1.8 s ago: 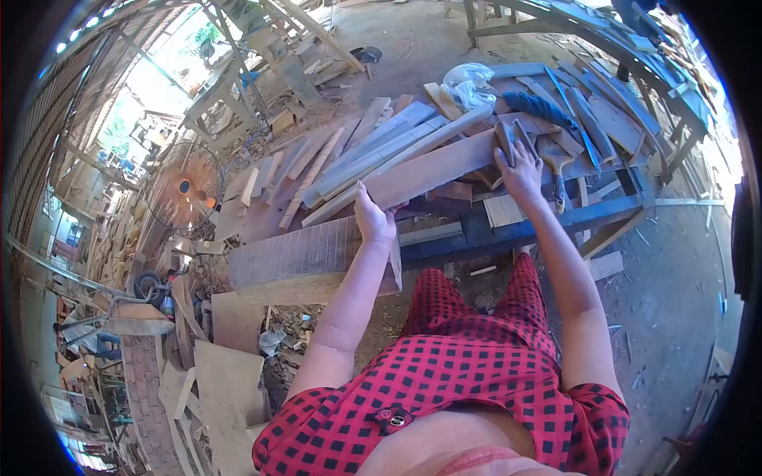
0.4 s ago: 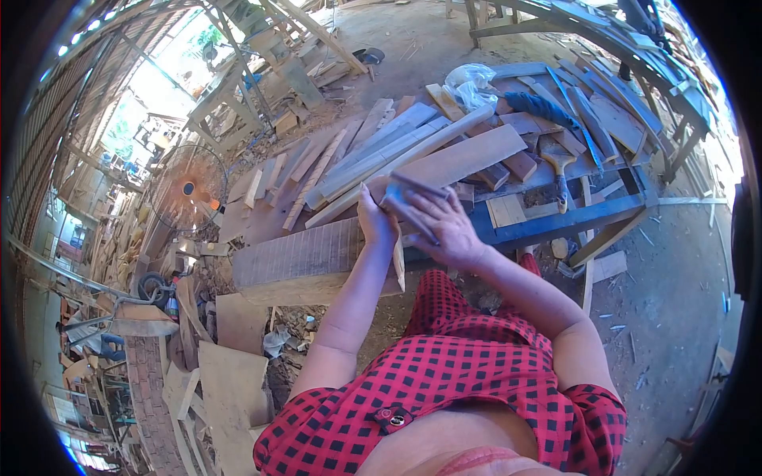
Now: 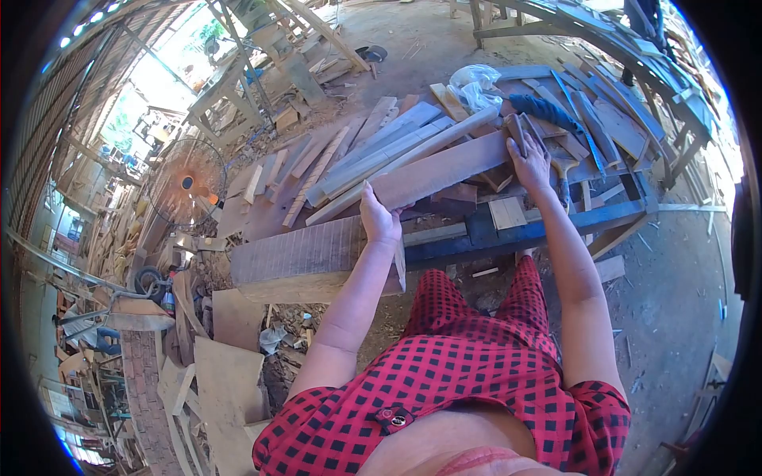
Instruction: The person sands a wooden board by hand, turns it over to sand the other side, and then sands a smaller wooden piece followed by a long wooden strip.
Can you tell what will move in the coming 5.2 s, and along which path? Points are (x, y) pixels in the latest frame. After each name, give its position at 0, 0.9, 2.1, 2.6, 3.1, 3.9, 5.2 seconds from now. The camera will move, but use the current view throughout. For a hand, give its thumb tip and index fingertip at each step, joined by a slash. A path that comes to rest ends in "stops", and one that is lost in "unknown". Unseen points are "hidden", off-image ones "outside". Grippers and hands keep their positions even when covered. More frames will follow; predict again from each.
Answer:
hand sanding block: (524, 136) (508, 127) (521, 143) (416, 204) (508, 146) (512, 131) (457, 153)
right hand: (508, 141)/(520, 130) (492, 136)/(503, 120) (505, 155)/(518, 140) (418, 238)/(408, 204) (491, 161)/(504, 142) (494, 142)/(506, 129) (440, 174)/(445, 142)

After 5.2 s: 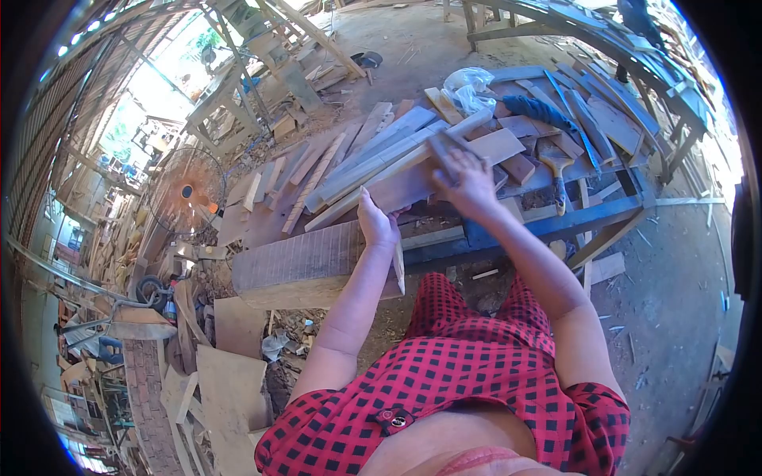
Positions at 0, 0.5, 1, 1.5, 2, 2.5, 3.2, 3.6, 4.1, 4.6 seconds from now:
hand sanding block: (451, 156) (486, 145) (449, 183) (462, 177) (506, 151) (420, 193) (431, 177) (447, 156) (490, 141) (430, 196)
right hand: (435, 177)/(439, 145) (477, 163)/(486, 143) (434, 212)/(440, 175) (456, 207)/(458, 174) (486, 169)/(498, 146) (413, 227)/(405, 191) (415, 202)/(412, 166) (432, 173)/(426, 141) (471, 150)/(480, 124) (421, 226)/(410, 189)

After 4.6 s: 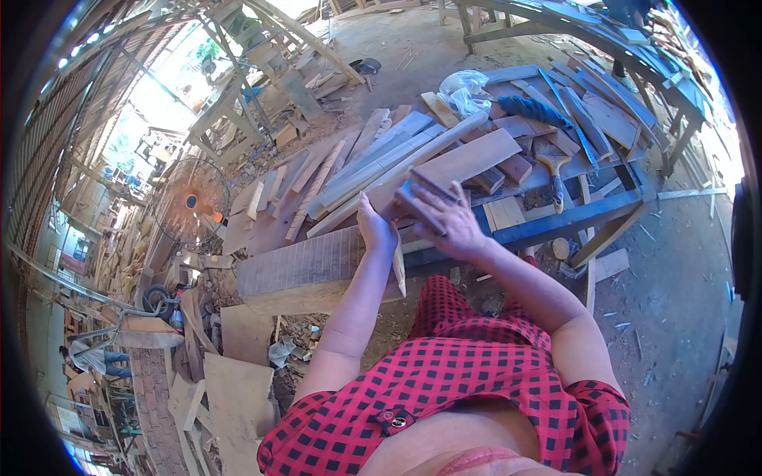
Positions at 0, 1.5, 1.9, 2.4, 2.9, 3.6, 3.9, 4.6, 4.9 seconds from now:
hand sanding block: (425, 199) (515, 145) (404, 206) (502, 132) (383, 192) (510, 138) (411, 201) (513, 154) (421, 204)
right hand: (418, 228)/(406, 193) (498, 153)/(507, 134) (397, 236)/(385, 200) (484, 141)/(490, 121) (377, 217)/(365, 184) (489, 147)/(501, 126) (397, 228)/(391, 189) (494, 162)/(507, 143) (409, 229)/(406, 189)

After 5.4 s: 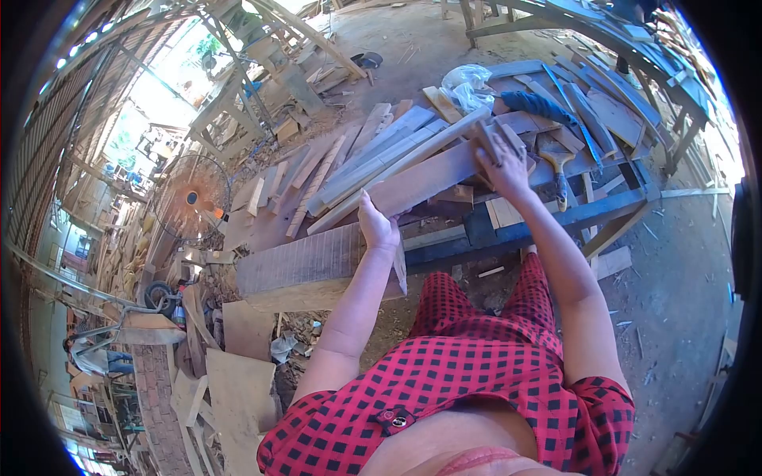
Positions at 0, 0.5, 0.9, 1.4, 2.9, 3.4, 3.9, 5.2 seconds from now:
hand sanding block: (497, 142) (393, 187) (474, 136) (457, 167) (497, 152) (416, 186) (491, 131) (502, 152)
right hand: (477, 156)/(481, 130) (383, 210)/(376, 174) (457, 154)/(460, 127) (435, 184)/(443, 151) (479, 166)/(484, 134) (402, 210)/(398, 172) (474, 143)/(481, 118) (478, 165)/(492, 140)

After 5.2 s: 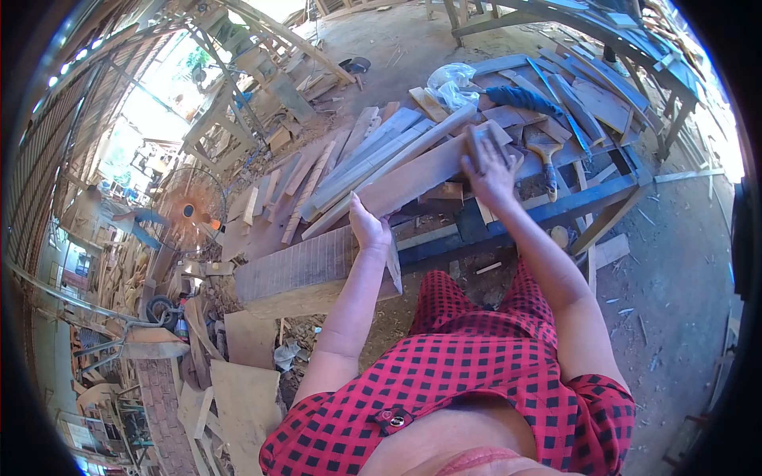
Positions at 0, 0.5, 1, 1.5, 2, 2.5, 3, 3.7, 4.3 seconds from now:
wooden board: (431, 169) (434, 163) (426, 171) (427, 171) (440, 165) (455, 158) (448, 169) (444, 172) (453, 168)
hand sanding block: (487, 146) (413, 186) (470, 136) (431, 159) (530, 170) (533, 170) (508, 147) (457, 162) (408, 193)
left hand: (349, 193)/(365, 183) (350, 195)/(370, 182) (349, 193)/(366, 183) (349, 191)/(369, 182) (381, 190)/(376, 184) (393, 189)/(388, 171) (397, 211)/(391, 192) stops
right hand: (464, 160)/(477, 135) (405, 215)/(394, 178) (448, 150)/(459, 122) (419, 182)/(411, 149) (512, 178)/(523, 150) (514, 179)/(527, 151) (489, 162)/(501, 130) (442, 187)/(438, 148) (393, 223)/(387, 181)

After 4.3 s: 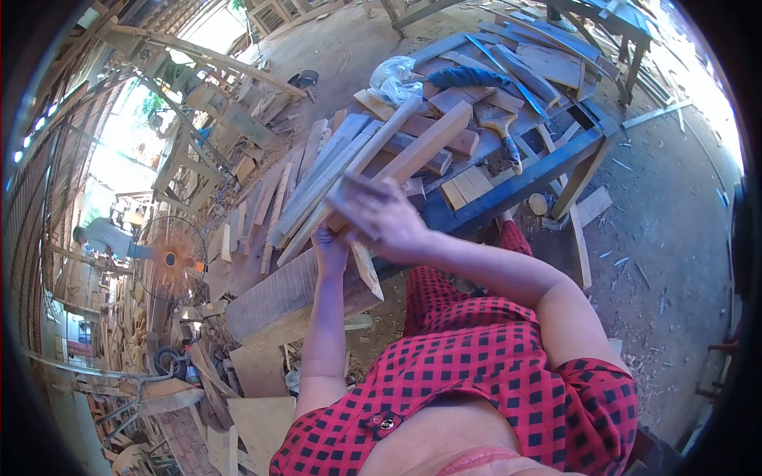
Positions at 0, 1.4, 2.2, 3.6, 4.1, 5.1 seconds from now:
hand sanding block: (360, 203) (436, 131) (347, 221) (415, 141) (414, 135) (432, 126)
right hand: (352, 236)/(335, 197) (422, 155)/(418, 117) (348, 256)/(323, 220) (407, 169)/(399, 132) (401, 159)/(398, 119) (412, 147)/(415, 106)

